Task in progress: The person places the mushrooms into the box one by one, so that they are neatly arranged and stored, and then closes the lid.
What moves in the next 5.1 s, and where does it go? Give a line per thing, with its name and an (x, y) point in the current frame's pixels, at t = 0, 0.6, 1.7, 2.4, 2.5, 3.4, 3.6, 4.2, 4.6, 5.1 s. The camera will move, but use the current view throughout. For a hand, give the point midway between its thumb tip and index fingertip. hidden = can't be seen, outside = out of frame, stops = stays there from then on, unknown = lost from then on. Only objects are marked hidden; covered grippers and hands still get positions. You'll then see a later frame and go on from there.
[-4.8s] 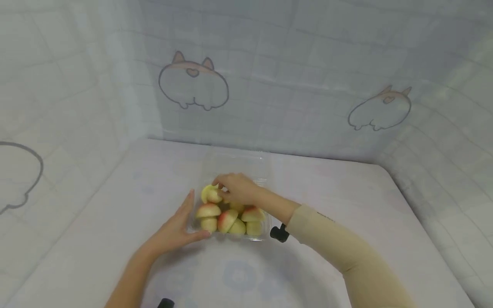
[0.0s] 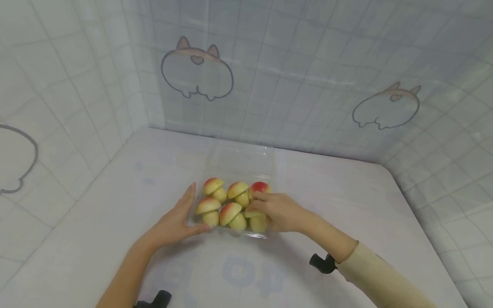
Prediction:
right hand: (251, 216) (247, 215) (252, 191) (257, 186) (255, 190) (221, 216) (221, 213) (230, 210) (248, 190) (251, 193)

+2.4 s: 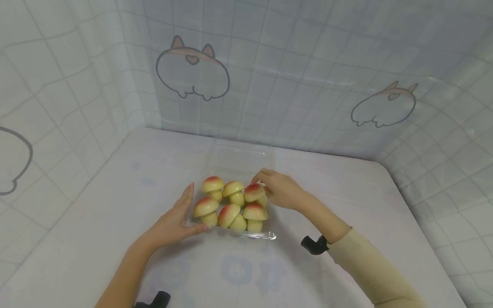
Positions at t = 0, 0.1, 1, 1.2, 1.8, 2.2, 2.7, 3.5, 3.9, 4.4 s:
right hand: (255, 187) (252, 191) (219, 217) (218, 214) (228, 211) (245, 191) (248, 194) (270, 180) (268, 174) (268, 166)

